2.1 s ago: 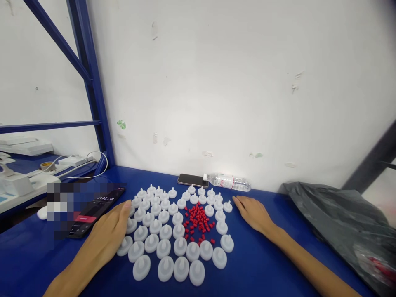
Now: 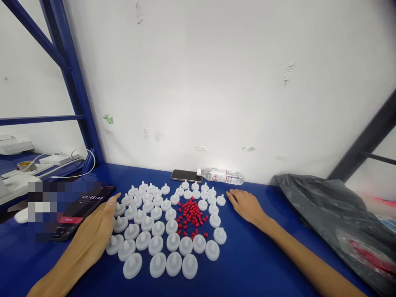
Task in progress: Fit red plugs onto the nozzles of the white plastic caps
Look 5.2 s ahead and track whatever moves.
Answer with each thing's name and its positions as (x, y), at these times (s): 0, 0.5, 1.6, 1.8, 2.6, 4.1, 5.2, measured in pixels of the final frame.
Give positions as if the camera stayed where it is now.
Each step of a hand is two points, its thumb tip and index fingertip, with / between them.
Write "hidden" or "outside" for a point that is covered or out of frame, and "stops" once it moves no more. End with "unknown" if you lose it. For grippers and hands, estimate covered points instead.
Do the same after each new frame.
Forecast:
white plastic nozzle cap: (221, 200) (221, 200) (175, 222) (175, 220) (178, 226) (221, 192) (224, 203)
small red plug: hidden hidden hidden hidden (194, 212) hidden (226, 198)
right hand: (227, 195)/(231, 199) (229, 186)/(230, 187) (208, 215)/(203, 215) (210, 219)/(204, 219) (198, 214)/(195, 212) (223, 194)/(219, 185) (218, 232)/(224, 232)

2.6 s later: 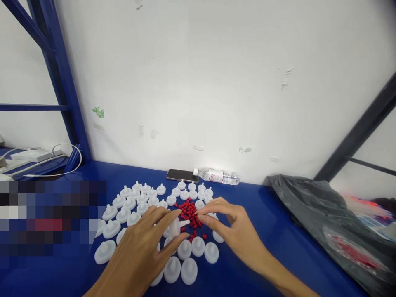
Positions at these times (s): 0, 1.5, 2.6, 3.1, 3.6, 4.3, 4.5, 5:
white plastic nozzle cap: (175, 228) (221, 193) (225, 203) stops
white plastic nozzle cap: (218, 236) (218, 236) (219, 237) (192, 246) (180, 224) (190, 235) stops
small red plug: (196, 214) hidden (228, 198) stops
small red plug: hidden hidden hidden hidden hidden (199, 216) (197, 224) (207, 227)
left hand: (182, 231)/(181, 214) (171, 227)/(182, 216) (176, 227)/(186, 218) (196, 249)/(198, 227) (183, 230)/(186, 212) (194, 241)/(195, 221) stops
right hand: (200, 216)/(196, 214) (224, 195)/(218, 185) (217, 234)/(223, 233) (205, 235)/(200, 232) (205, 236)/(205, 239) (204, 222)/(196, 218) (202, 229)/(197, 225) (202, 234)/(203, 228)

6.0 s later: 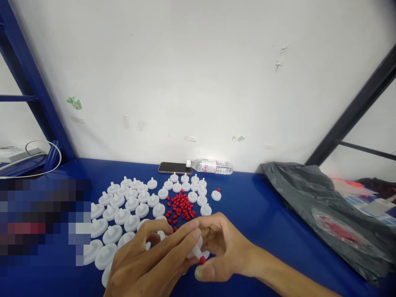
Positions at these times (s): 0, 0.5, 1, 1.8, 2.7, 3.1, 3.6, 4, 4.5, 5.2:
white plastic nozzle cap: (196, 247) (221, 199) (227, 205) hidden hidden hidden (227, 204) stops
white plastic nozzle cap: (206, 210) (206, 210) (206, 210) (171, 217) (178, 224) (180, 227) (194, 251) (211, 199) (218, 210) hidden
white plastic nozzle cap: (202, 249) (202, 249) (202, 249) (202, 249) (202, 249) (202, 249) (202, 249) (202, 249) (202, 249) (187, 227)
small red plug: (202, 260) hidden hidden hidden hidden hidden (231, 199) stops
small red plug: hidden hidden hidden hidden (196, 209) (190, 221) (204, 256) hidden hidden hidden
left hand: (185, 250)/(193, 235) (168, 227)/(181, 217) (167, 228)/(181, 219) (174, 224)/(177, 201) (176, 227)/(182, 208) (178, 231)/(183, 212) (186, 244)/(193, 229) (172, 231)/(185, 217) (168, 228)/(183, 217) (182, 236)/(185, 219)
right hand: outside/(177, 246) (214, 203)/(218, 205) (221, 198)/(219, 199) (198, 210)/(190, 206) (192, 216)/(190, 205) (190, 228)/(191, 223) (203, 283)/(176, 240) (205, 201)/(206, 201) (212, 202)/(211, 202) (199, 223)/(194, 219)

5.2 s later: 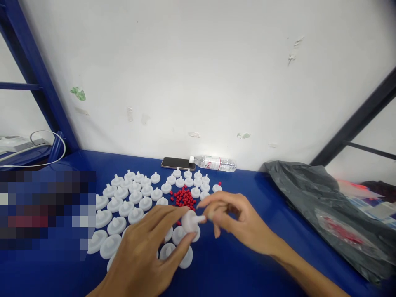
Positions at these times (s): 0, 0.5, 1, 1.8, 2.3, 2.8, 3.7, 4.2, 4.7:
white plastic nozzle cap: (191, 221) (180, 215) (180, 215) (188, 222) (195, 240) (202, 240) (226, 217) stops
white plastic nozzle cap: (205, 196) (205, 196) (205, 196) (205, 196) (205, 196) (205, 196) (205, 196) (205, 199) (186, 224)
small red plug: hidden (194, 213) (201, 205) (199, 219) (211, 236) hidden hidden hidden (231, 211)
left hand: (187, 230)/(189, 213) (174, 219)/(177, 208) (174, 218)/(179, 206) (191, 229)/(193, 208) (199, 251)/(201, 225) unknown
right hand: (203, 218)/(198, 214) (196, 214)/(194, 214) (198, 209)/(197, 205) (199, 219)/(197, 210) (215, 239)/(215, 230) (217, 231)/(213, 230) (209, 199)/(203, 201) (210, 200)/(204, 196) (199, 213)/(194, 209)

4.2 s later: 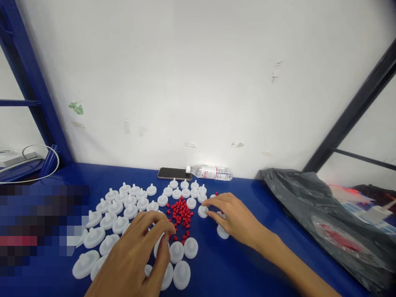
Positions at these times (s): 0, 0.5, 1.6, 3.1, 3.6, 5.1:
white plastic nozzle cap: (203, 211) (183, 240) (176, 230) (186, 254) (207, 214) (208, 213)
white plastic nozzle cap: (191, 247) (191, 247) (191, 247) (191, 247) (191, 247) (173, 232)
small red plug: hidden hidden (190, 220) (196, 243) (209, 208) (210, 208)
left hand: (167, 236)/(176, 233) (186, 248)/(186, 224) (177, 235)/(181, 217) (192, 261)/(193, 231) (173, 234)/(174, 219) (175, 235)/(179, 219)
right hand: (208, 212)/(202, 208) (197, 227)/(192, 222) (194, 219)/(189, 220) (193, 268)/(188, 265) (207, 212)/(204, 209) (193, 229)/(189, 231)

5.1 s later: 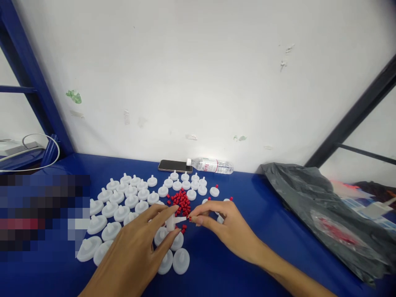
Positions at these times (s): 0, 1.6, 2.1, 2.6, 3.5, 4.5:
white plastic nozzle cap: (173, 221) (185, 244) (201, 217) hidden hidden (213, 211)
white plastic nozzle cap: (181, 261) (181, 261) (181, 261) (181, 261) (187, 253) (182, 240)
small red plug: (190, 218) hidden (202, 210) hidden hidden (216, 207)
right hand: (192, 218)/(188, 220) (188, 260)/(183, 259) (202, 211)/(198, 214) (203, 211)/(195, 208) (195, 216)/(187, 216) (192, 245)/(187, 245)

